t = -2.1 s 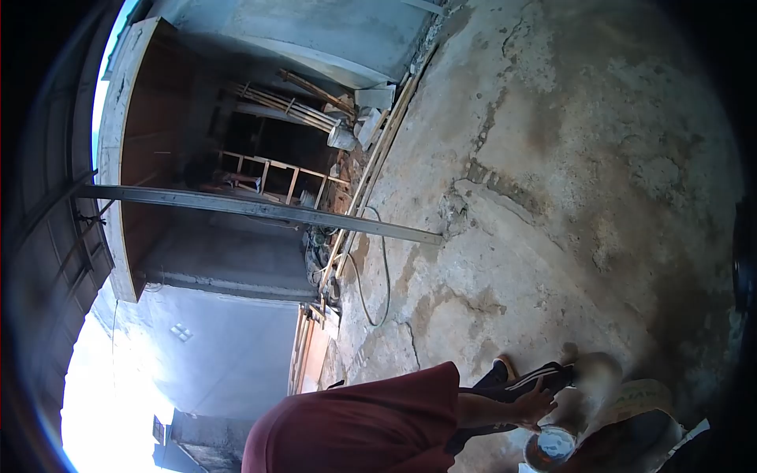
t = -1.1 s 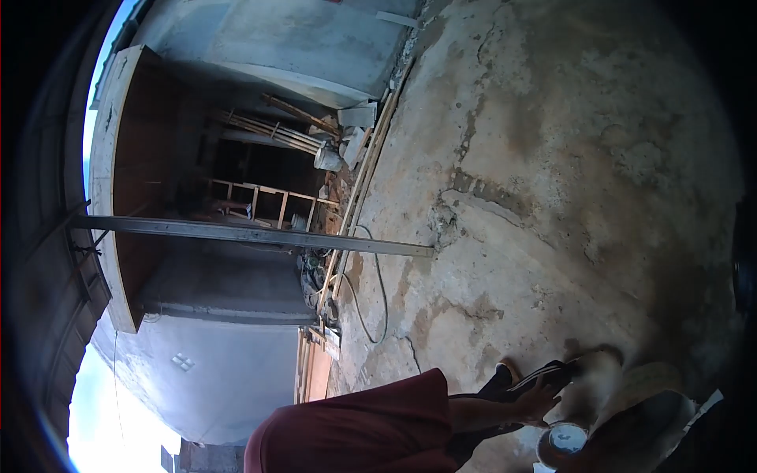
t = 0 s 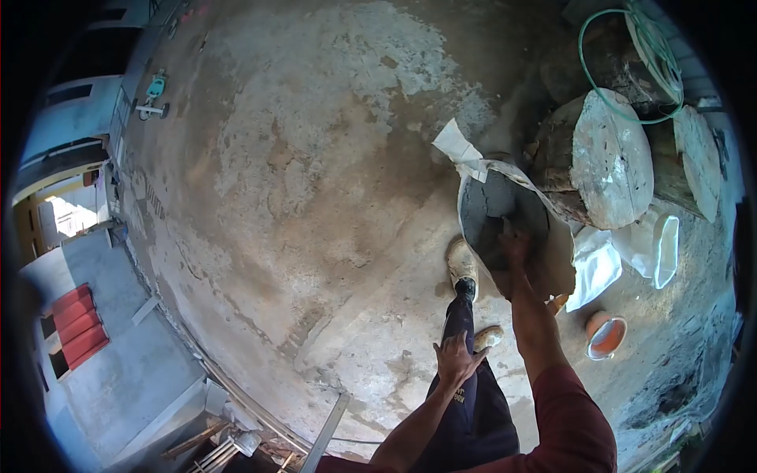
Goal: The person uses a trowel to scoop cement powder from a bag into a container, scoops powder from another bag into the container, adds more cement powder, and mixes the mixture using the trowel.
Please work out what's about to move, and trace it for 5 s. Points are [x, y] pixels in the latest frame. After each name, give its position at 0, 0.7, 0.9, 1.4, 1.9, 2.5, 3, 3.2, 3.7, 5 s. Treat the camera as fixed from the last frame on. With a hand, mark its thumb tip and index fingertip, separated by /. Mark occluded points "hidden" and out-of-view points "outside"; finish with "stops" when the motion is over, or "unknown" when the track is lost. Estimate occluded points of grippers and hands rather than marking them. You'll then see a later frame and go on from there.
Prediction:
metal trowel with wooden handle: [502, 222] [510, 217] [512, 231] [522, 264] [585, 315] [586, 336] [543, 309] stops
left hand: [488, 347]/[462, 328] [487, 352]/[461, 334] [489, 359]/[464, 339] [492, 372]/[470, 351] [495, 373]/[471, 350] [486, 378]/[468, 353] [475, 380]/[460, 355] stops
right hand: [497, 232]/[506, 232] [512, 252]/[519, 246] [516, 268]/[525, 261] [530, 305]/[537, 293] [578, 360]/[580, 350] [574, 367]/[576, 364] [530, 330]/[532, 328] [524, 324]/[526, 323] stops

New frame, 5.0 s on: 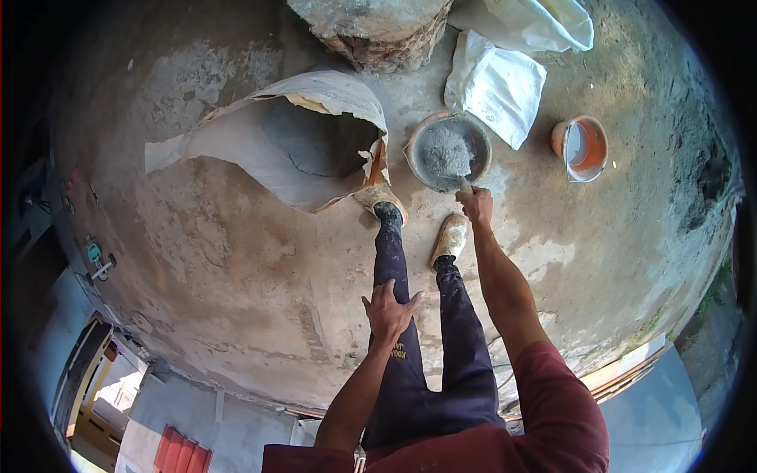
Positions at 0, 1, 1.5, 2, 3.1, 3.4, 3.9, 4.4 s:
metal trowel with wooden handle: [455, 167] [455, 178] [449, 181] [474, 193] [343, 142] [337, 143] [335, 140] [351, 122]
left hand: [420, 293]/[390, 278] [420, 291]/[390, 277] [425, 289]/[394, 277] [428, 287]/[394, 277] [392, 268]/[365, 265] [380, 262]/[354, 260] [373, 257]/[349, 255] [372, 256]/[348, 254]
right hand: [458, 192]/[461, 191] [461, 199]/[466, 205] [467, 197]/[468, 203] [487, 226]/[494, 234] [342, 149]/[357, 137] [335, 156]/[350, 149] [332, 152]/[343, 154] [350, 132]/[361, 122]

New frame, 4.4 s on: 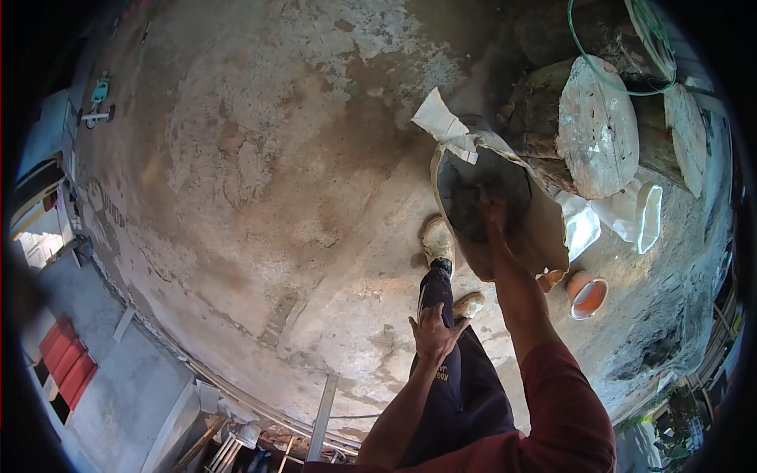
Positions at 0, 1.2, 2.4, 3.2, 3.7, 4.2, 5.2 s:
metal trowel with wooden handle: [481, 190] [491, 197] [587, 299] [522, 278] [524, 279] [525, 280] [533, 279]
left hand: [467, 318]/[439, 302] [472, 335]/[446, 316] [475, 347]/[450, 326] [464, 353]/[446, 331] stops
right hand: [477, 197]/[488, 196] [498, 238]/[506, 233] [577, 340]/[579, 333] [512, 300]/[513, 297] [514, 297]/[515, 294] [518, 298]/[520, 295] [537, 298]/[536, 295]

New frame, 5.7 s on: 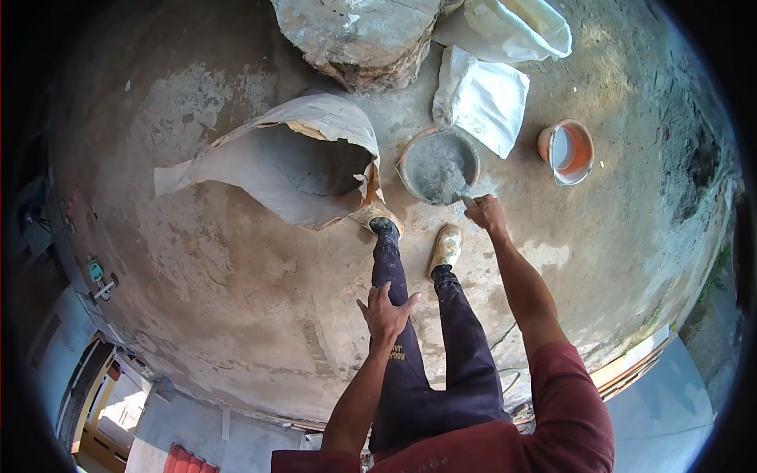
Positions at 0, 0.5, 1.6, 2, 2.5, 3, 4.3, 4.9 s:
metal trowel with wooden handle: [457, 193] [447, 188] [548, 238] [654, 266] [696, 249] [682, 204] [447, 174] [459, 165]
left hand: [416, 294]/[387, 281] [412, 286]/[382, 273] [351, 305]/[339, 301] [442, 334]/[428, 333] [444, 313]/[431, 304] [490, 285]/[475, 279] [576, 251]/[539, 266] [571, 249]/[533, 263]
right hand: [468, 207]/[471, 204] [459, 207]/[464, 216] [551, 281]/[545, 279] [643, 298]/[635, 295] [679, 288]/[674, 285] [678, 248]/[675, 241] [459, 181]/[449, 169] [484, 181]/[478, 163]

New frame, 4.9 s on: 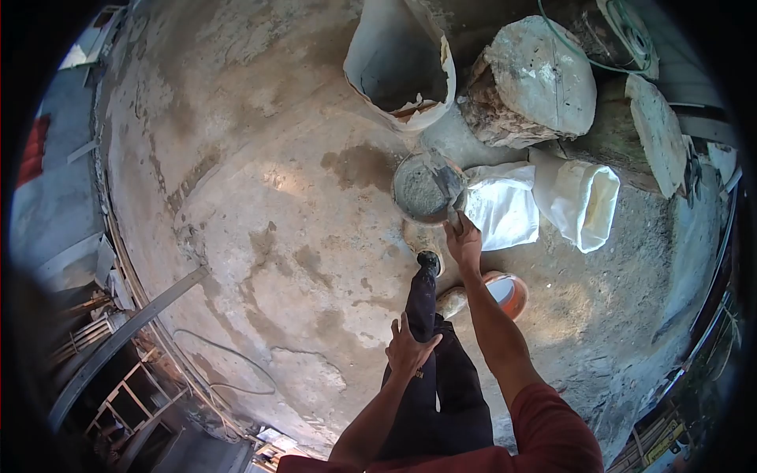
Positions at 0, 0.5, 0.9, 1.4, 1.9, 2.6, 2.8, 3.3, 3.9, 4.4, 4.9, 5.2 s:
metal trowel with wooden handle: [450, 195] [552, 373] [561, 414] [599, 348] [605, 253] [615, 250] [617, 250] [596, 210] [580, 204] [582, 216] stops
white woven sack of tan powder: [582, 202] [582, 202] [582, 202] [582, 202] [581, 203] [588, 198] [590, 199] [587, 200] [599, 190] [590, 201] [565, 203] [577, 201]
left hand: [440, 335]/[402, 311] [459, 329]/[440, 293] [508, 327]/[513, 288] [577, 265]/[549, 262] [583, 207]/[558, 206] [578, 188]/[561, 189] [578, 188]/[560, 184] [596, 168]/[592, 157] [586, 180]/[594, 178] [601, 164]/[591, 160] [568, 153]/[570, 162] [575, 156]/[559, 159]
right hand: [448, 222]/[459, 211] [533, 397]/[543, 394] [541, 427]/[541, 424] [584, 351]/[572, 358] [592, 234]/[585, 245] [599, 237]/[596, 242] [601, 246]/[593, 254] [597, 236]/[599, 235] [579, 214]/[576, 216] [602, 214]/[600, 217] [594, 215]/[588, 214] [604, 225]/[592, 232]

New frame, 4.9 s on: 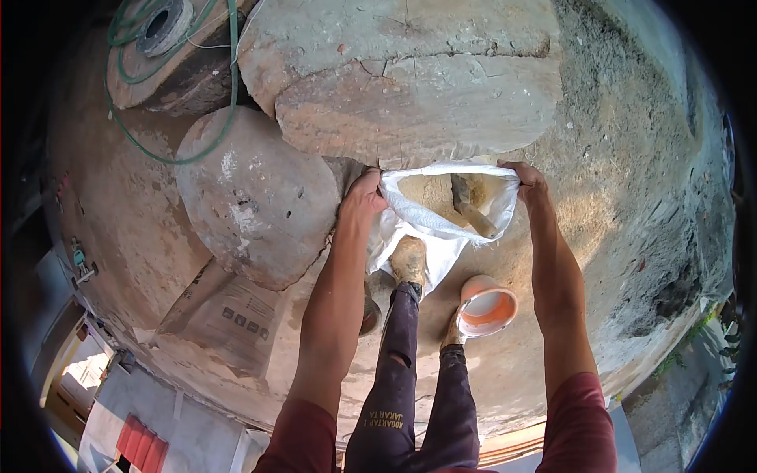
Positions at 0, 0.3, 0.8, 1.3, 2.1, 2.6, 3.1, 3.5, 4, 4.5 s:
metal trowel with wooden handle: [467, 205] [467, 205] [467, 205] [467, 205] [468, 200] [460, 200] [450, 200] [444, 202] [432, 199] [442, 197]
left hand: [389, 157]/[403, 158] [388, 173]/[384, 187] [383, 211]/[400, 204] [391, 196]/[374, 195] [407, 179]/[426, 157] [401, 215]/[397, 180] [396, 221]/[400, 180] [397, 220]/[400, 179] [404, 220]/[396, 178] [405, 250]/[388, 219]
right hand: [497, 159]/[491, 162] [510, 186]/[507, 197] [492, 233]/[480, 226] [520, 198]/[510, 200] [476, 221]/[480, 210] [464, 218]/[463, 217] [455, 223]/[458, 221] [452, 221]/[453, 219] [449, 223]/[454, 215] [464, 233]/[466, 216]

